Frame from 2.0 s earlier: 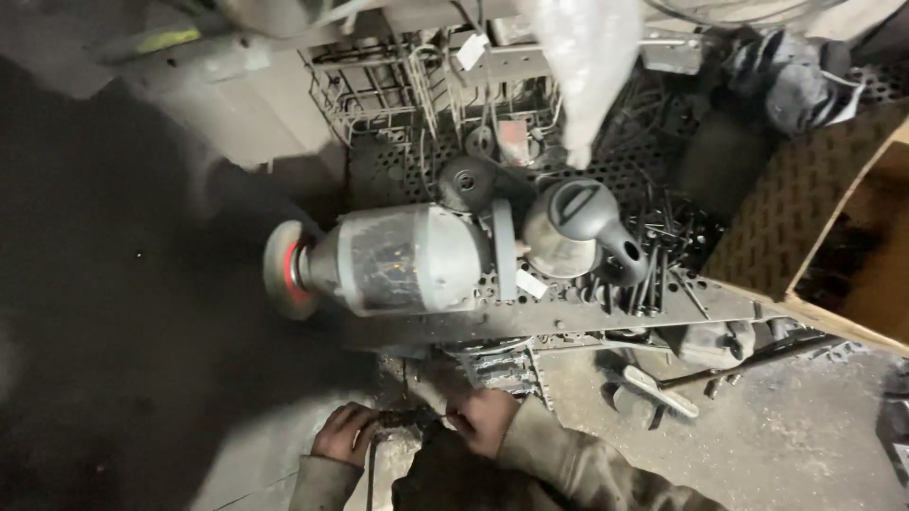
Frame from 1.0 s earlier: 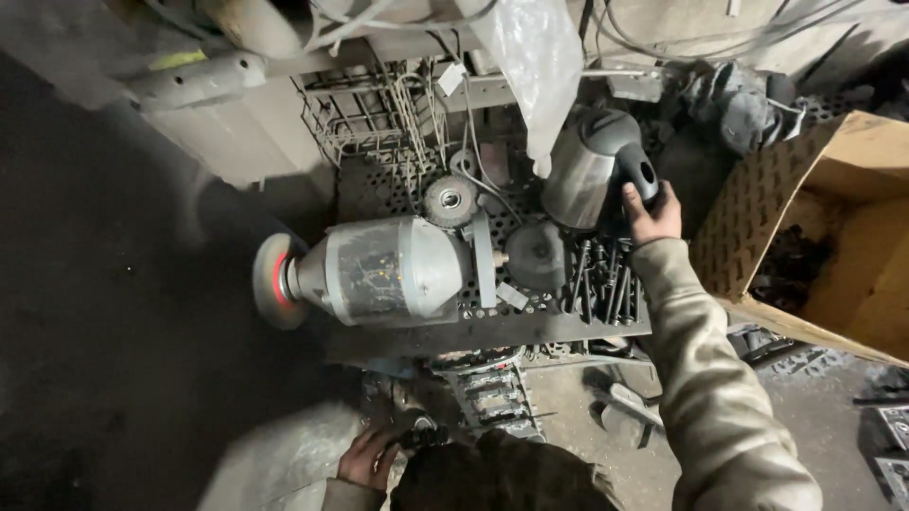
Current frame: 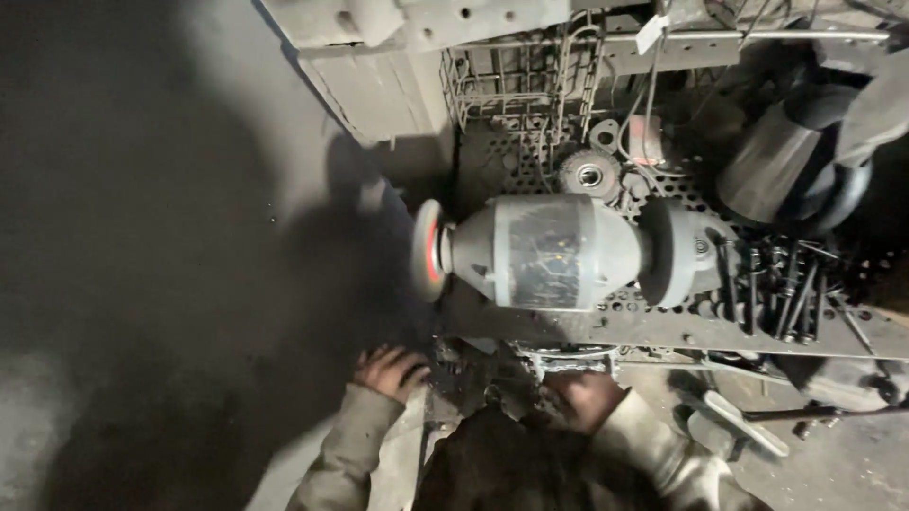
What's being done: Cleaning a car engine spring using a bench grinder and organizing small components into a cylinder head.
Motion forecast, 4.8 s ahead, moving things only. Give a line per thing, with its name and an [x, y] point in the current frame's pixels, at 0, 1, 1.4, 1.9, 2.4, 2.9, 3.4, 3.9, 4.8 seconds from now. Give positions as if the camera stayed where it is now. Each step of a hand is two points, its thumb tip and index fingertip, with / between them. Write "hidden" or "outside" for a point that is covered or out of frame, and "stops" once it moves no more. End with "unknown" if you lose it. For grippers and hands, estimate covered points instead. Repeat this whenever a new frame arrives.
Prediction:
coil springs threaded on a thin rod: hidden [405, 305] [405, 300] [410, 303] [406, 299] [405, 290] [397, 289] [401, 298] [424, 307]
left hand: [423, 372]/[421, 359] [375, 305]/[373, 295] [384, 302]/[382, 293] [392, 309]/[393, 302] [389, 303]/[389, 294] [382, 293]/[383, 283] [358, 284]/[359, 276] [379, 297]/[378, 289] [404, 305]/[403, 296]
right hand: [557, 419]/[546, 381] [465, 337]/[464, 310] [480, 341]/[476, 315] [489, 338]/[489, 321] [490, 336]/[486, 309] [478, 336]/[474, 319] [443, 318]/[447, 308] [480, 335]/[479, 310] [489, 338]/[488, 306]

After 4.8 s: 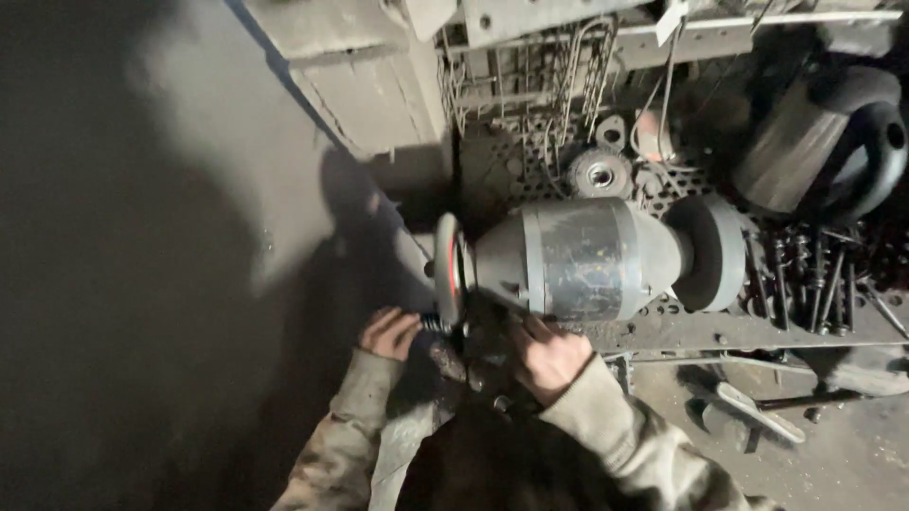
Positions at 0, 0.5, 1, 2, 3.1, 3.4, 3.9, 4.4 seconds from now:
coil springs threaded on a thin rod: [439, 325] [447, 324] [450, 326] [465, 321] [476, 322] [478, 325] [469, 323] [468, 329]
left hand: [413, 323]/[411, 313] [417, 327]/[417, 317] [416, 329]/[415, 316] [424, 325]/[421, 315] [429, 322]/[421, 311] [432, 324]/[423, 314] [400, 323]/[394, 312] [402, 317]/[393, 306]
right hand: [519, 354]/[514, 319] [522, 351]/[511, 323] [536, 351]/[524, 324] [542, 336]/[526, 317] [535, 333]/[539, 324] [548, 344]/[537, 322] [516, 358]/[508, 331] [507, 353]/[507, 335]

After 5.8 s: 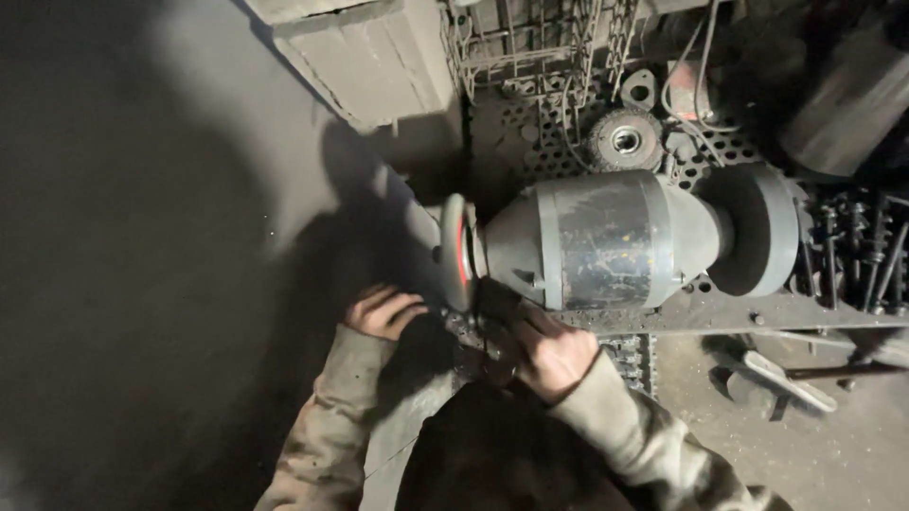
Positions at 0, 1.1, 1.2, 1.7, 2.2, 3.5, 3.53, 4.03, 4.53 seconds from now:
coil springs threaded on a thin rod: [463, 322] [454, 312] [450, 319] [434, 307] [433, 310] [419, 309] [422, 312] [489, 353] [516, 379]
left hand: [420, 308]/[415, 299] [405, 306]/[400, 295] [398, 306]/[392, 295] [407, 305]/[402, 296] [409, 308]/[405, 300] [392, 306]/[383, 295] [393, 306]/[385, 295] [454, 355]/[452, 342] [491, 373]/[488, 348]
right hand: [523, 362]/[514, 326] [508, 345]/[501, 316] [498, 344]/[490, 315] [502, 342]/[500, 316] [496, 338]/[495, 311] [480, 336]/[483, 317] [482, 337]/[483, 314] [558, 344]/[544, 325] [580, 376]/[575, 362]

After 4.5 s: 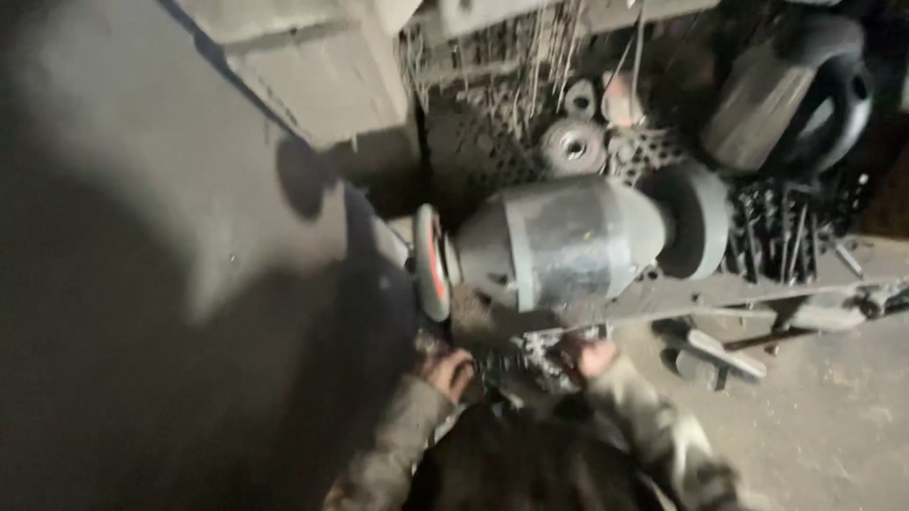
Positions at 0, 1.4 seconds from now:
coil springs threaded on a thin rod: [500, 363] outside
left hand: [475, 360]/[470, 336] outside
right hand: [559, 354]/[553, 341] outside

